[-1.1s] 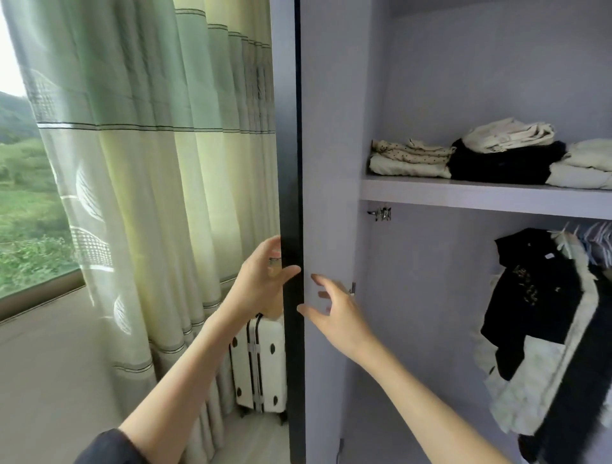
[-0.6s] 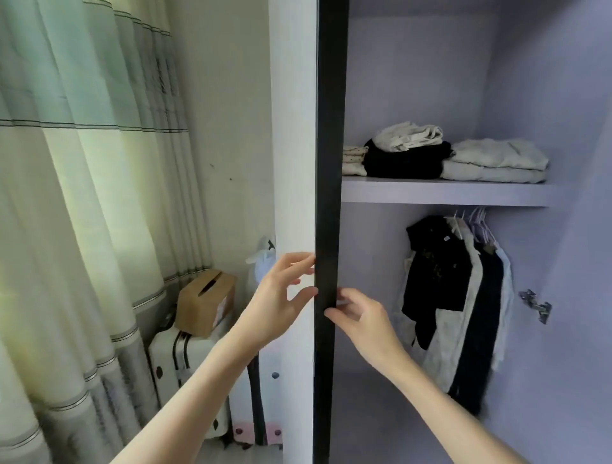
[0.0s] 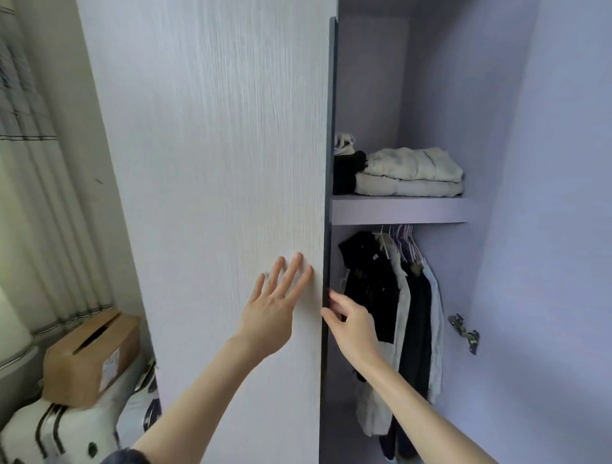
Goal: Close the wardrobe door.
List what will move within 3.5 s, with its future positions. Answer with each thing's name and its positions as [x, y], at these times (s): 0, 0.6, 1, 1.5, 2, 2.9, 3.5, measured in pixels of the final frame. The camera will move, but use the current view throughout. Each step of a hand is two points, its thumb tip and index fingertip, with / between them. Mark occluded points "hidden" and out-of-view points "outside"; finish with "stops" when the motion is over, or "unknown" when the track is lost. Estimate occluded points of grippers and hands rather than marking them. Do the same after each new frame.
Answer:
light wood-grain wardrobe door with black handle: [225, 230] [219, 222] [218, 225] [251, 248] stops
plain light wood-grain wardrobe door: [550, 258] [550, 258] [550, 258] [550, 258] outside [437, 218] [422, 203]
left hand: [280, 302]/[301, 262] [291, 281]/[304, 245] [304, 288]/[308, 258] [506, 372]/[523, 327] outside [360, 293]/[314, 251] [331, 272]/[302, 239]
right hand: [321, 308]/[327, 287] [320, 283]/[326, 265] [347, 304]/[349, 285] outside outside [390, 297]/[385, 254] [360, 288]/[354, 250]

